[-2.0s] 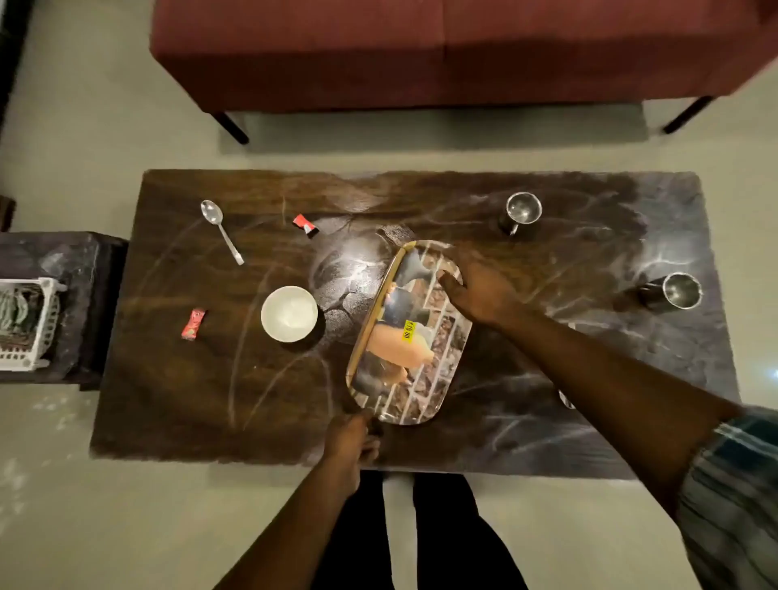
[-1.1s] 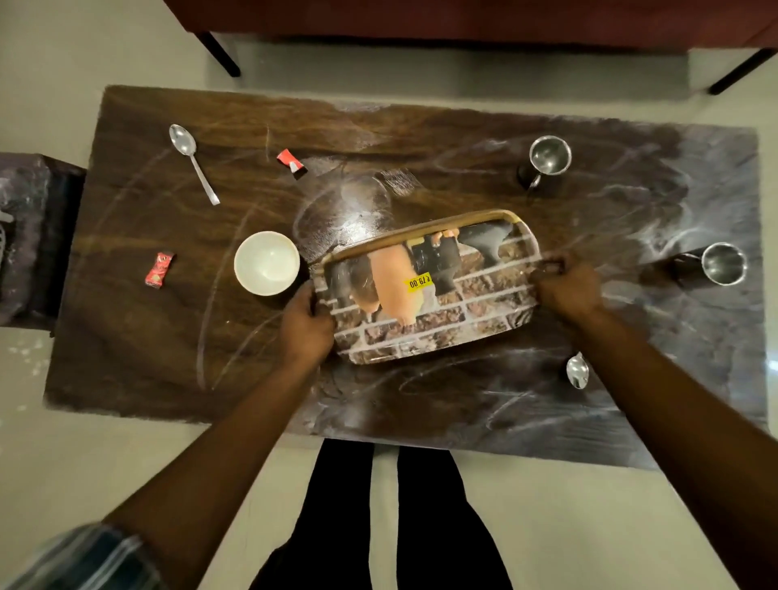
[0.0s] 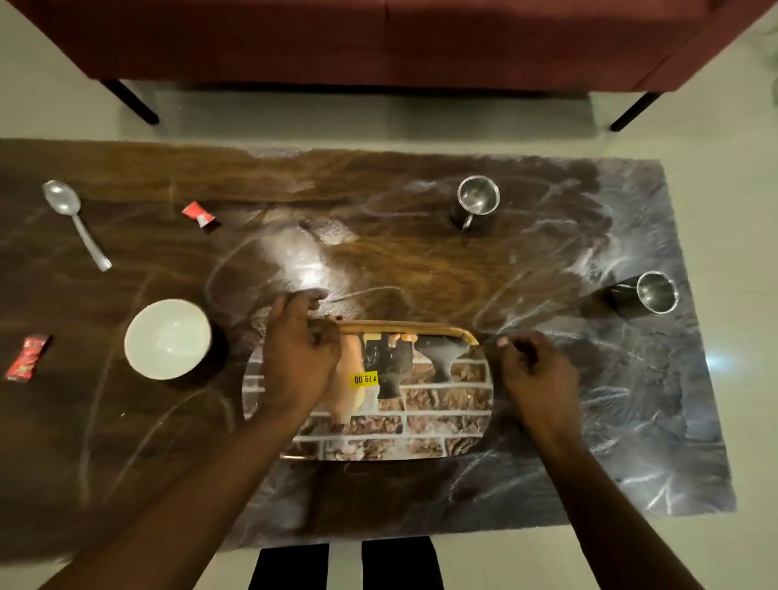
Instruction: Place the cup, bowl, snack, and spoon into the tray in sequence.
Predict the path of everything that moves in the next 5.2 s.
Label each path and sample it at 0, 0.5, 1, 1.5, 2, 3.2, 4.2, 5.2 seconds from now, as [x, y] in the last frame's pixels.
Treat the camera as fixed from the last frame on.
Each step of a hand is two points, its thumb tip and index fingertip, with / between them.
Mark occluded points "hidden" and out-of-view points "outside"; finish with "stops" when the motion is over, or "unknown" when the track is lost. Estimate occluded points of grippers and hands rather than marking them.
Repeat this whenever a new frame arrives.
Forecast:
small steel cup: [477, 198] [479, 197] [436, 198] [291, 349] [294, 351] hidden [291, 352] [291, 352]
small steel cup: [649, 293] [649, 293] [649, 293] [649, 293] [649, 293] [633, 291] [368, 350] [348, 350]
left hand: [327, 326]/[328, 298] [464, 193]/[454, 180] [414, 203]/[414, 185] [275, 362]/[277, 345] [279, 365]/[277, 346] [659, 261]/[655, 255] [354, 366]/[353, 357] [311, 396]/[299, 383]
right hand: [505, 343]/[502, 340] [499, 203]/[499, 197] [458, 200]/[451, 187] [311, 342]/[302, 330] [313, 341]/[312, 330] [672, 308]/[663, 304] [389, 339]/[382, 331] [357, 324]/[373, 306]

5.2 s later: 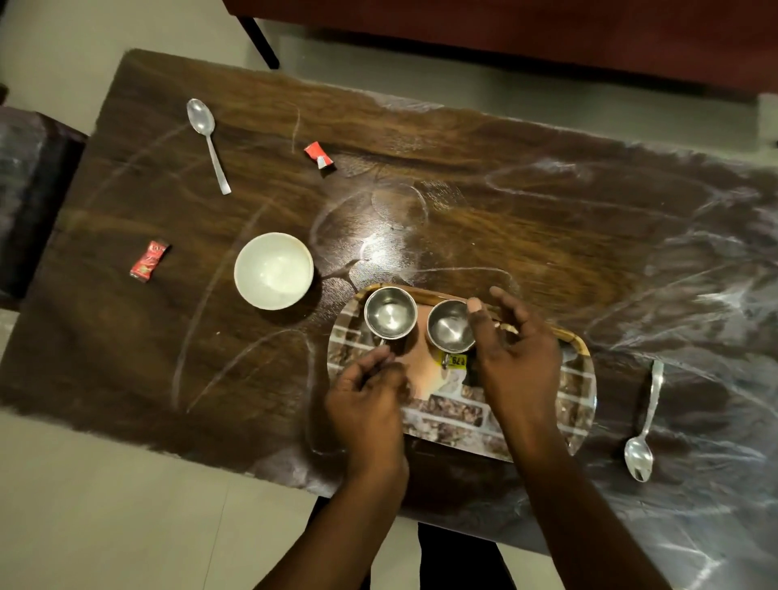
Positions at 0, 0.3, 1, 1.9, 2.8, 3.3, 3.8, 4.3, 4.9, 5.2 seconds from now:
white bowl: [274, 271] [274, 271] [266, 306] [401, 396] stops
red wrapped candy: [319, 156] [319, 156] [319, 156] [319, 156] [319, 156] [319, 156] [312, 151] [341, 137] [540, 355] [513, 355]
left hand: [400, 365]/[390, 349] [229, 322]/[223, 318] [228, 296]/[236, 281] [368, 377]/[374, 363] [348, 334]/[347, 319] [282, 244]/[280, 234] [285, 204]/[284, 188] [321, 153]/[335, 161] [535, 330]/[541, 327] [515, 328]/[523, 327]
right hand: [474, 302]/[489, 287] [349, 253]/[361, 230] [298, 301]/[290, 280] [436, 401]/[436, 377] [470, 368]/[471, 349] [348, 210]/[348, 195] [332, 168]/[329, 168] [368, 168]/[364, 164] [538, 381]/[524, 380] [504, 383]/[502, 380]

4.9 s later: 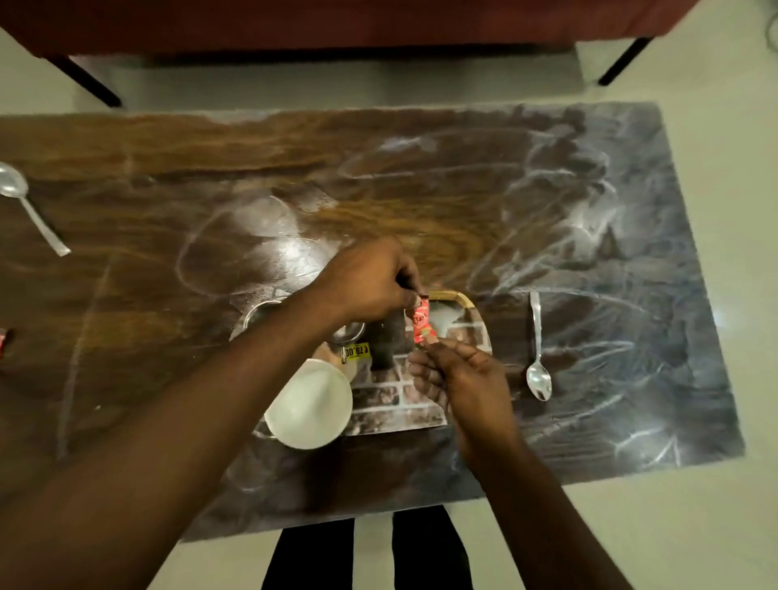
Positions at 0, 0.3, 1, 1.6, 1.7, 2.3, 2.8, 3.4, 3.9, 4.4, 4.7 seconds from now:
red wrapped candy: [422, 321] [405, 328] stops
red wrapped candy: [2, 342] [2, 342] [2, 342] [2, 342] [2, 342] outside [86, 315] [430, 315] [436, 325] stops
left hand: [410, 299]/[416, 296] [398, 303]/[406, 300] [387, 293]/[393, 291] [109, 303]/[111, 288] [20, 334]/[15, 322] outside [95, 336]/[99, 327] [440, 341]/[446, 342] [441, 345]/[443, 353] [450, 353]/[447, 365] [486, 355]/[485, 358]
right hand: [426, 345]/[415, 348] [405, 356]/[401, 355] [404, 347]/[397, 354] [366, 309]/[357, 350] [281, 284]/[283, 337] [1, 345]/[19, 345] [94, 301]/[101, 306] [434, 303]/[435, 304] [447, 309]/[443, 310] [471, 311]/[467, 314] [574, 369]/[581, 389]

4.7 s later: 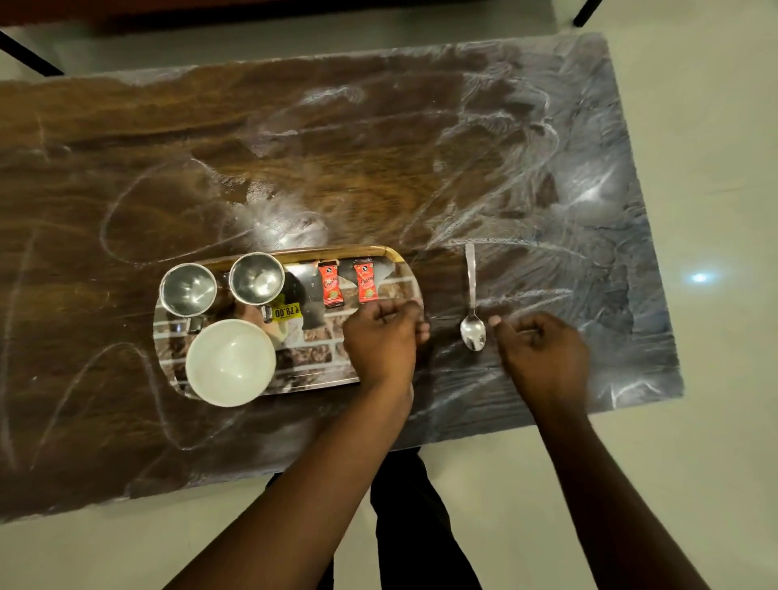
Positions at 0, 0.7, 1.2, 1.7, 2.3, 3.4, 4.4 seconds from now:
steel spoon: [472, 299] [467, 292] [360, 320] [351, 320] stops
steel spoon: outside outside outside outside outside outside [12, 170]
left hand: [414, 307]/[411, 310] [457, 284]/[445, 271] [341, 319]/[348, 327] [332, 322]/[340, 327] [337, 330]/[346, 337] outside outside
right hand: [499, 316]/[506, 335] [476, 345]/[476, 343] [418, 313]/[412, 309] [408, 306]/[401, 309] [402, 303]/[400, 306] outside outside

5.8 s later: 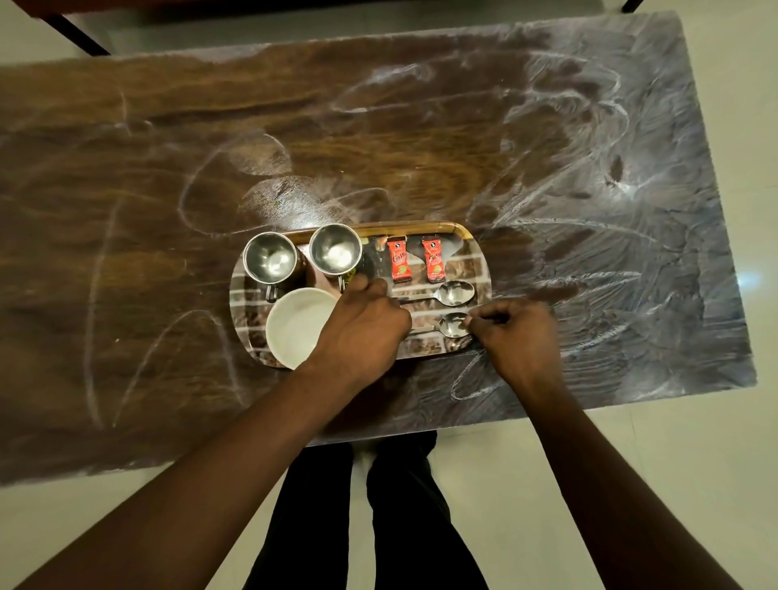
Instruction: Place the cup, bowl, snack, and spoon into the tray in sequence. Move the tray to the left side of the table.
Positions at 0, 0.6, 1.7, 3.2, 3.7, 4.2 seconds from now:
brick-pattern serving tray: [361, 294] [361, 294] [334, 287] outside outside outside
steel spoon: [425, 330] [17, 182] stops
left hand: [384, 331]/[384, 334] [361, 310]/[355, 307] [196, 302]/[200, 284] outside outside outside
right hand: [470, 319]/[470, 313] [486, 293]/[488, 284] [469, 259]/[466, 254] outside outside outside

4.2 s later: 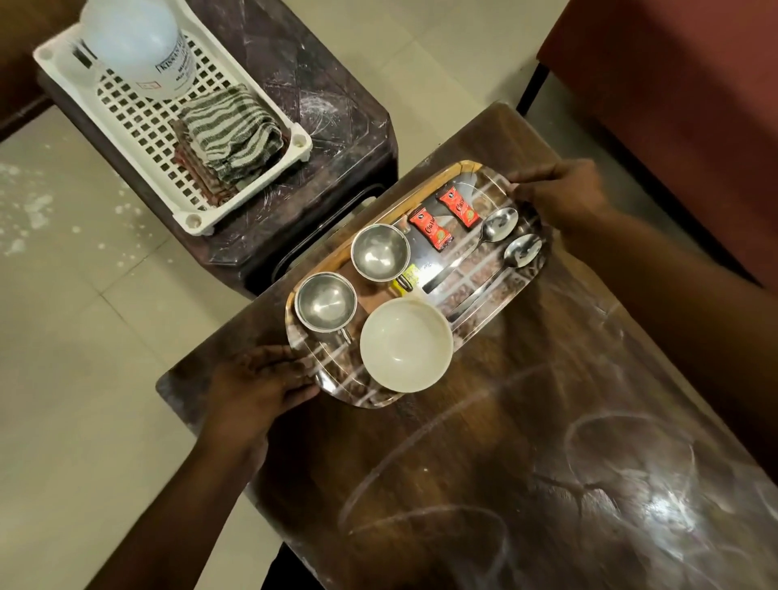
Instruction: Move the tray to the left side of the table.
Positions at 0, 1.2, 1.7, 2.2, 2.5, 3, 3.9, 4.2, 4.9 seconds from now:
white spray bottle with black nozzle: [136, 39] [136, 39] [136, 39] [136, 39] [137, 16] outside hidden hidden hidden
striped folded cloth: [231, 131] [231, 131] [231, 131] [222, 113] [236, 133] [168, 13] hidden hidden hidden
left hand: [299, 374]/[301, 362] outside outside [35, 5]/outside outside outside unknown
right hand: [515, 193]/[512, 185] outside outside/[91, 42] [198, 99]/[253, 73] [213, 132]/[252, 114] outside unknown

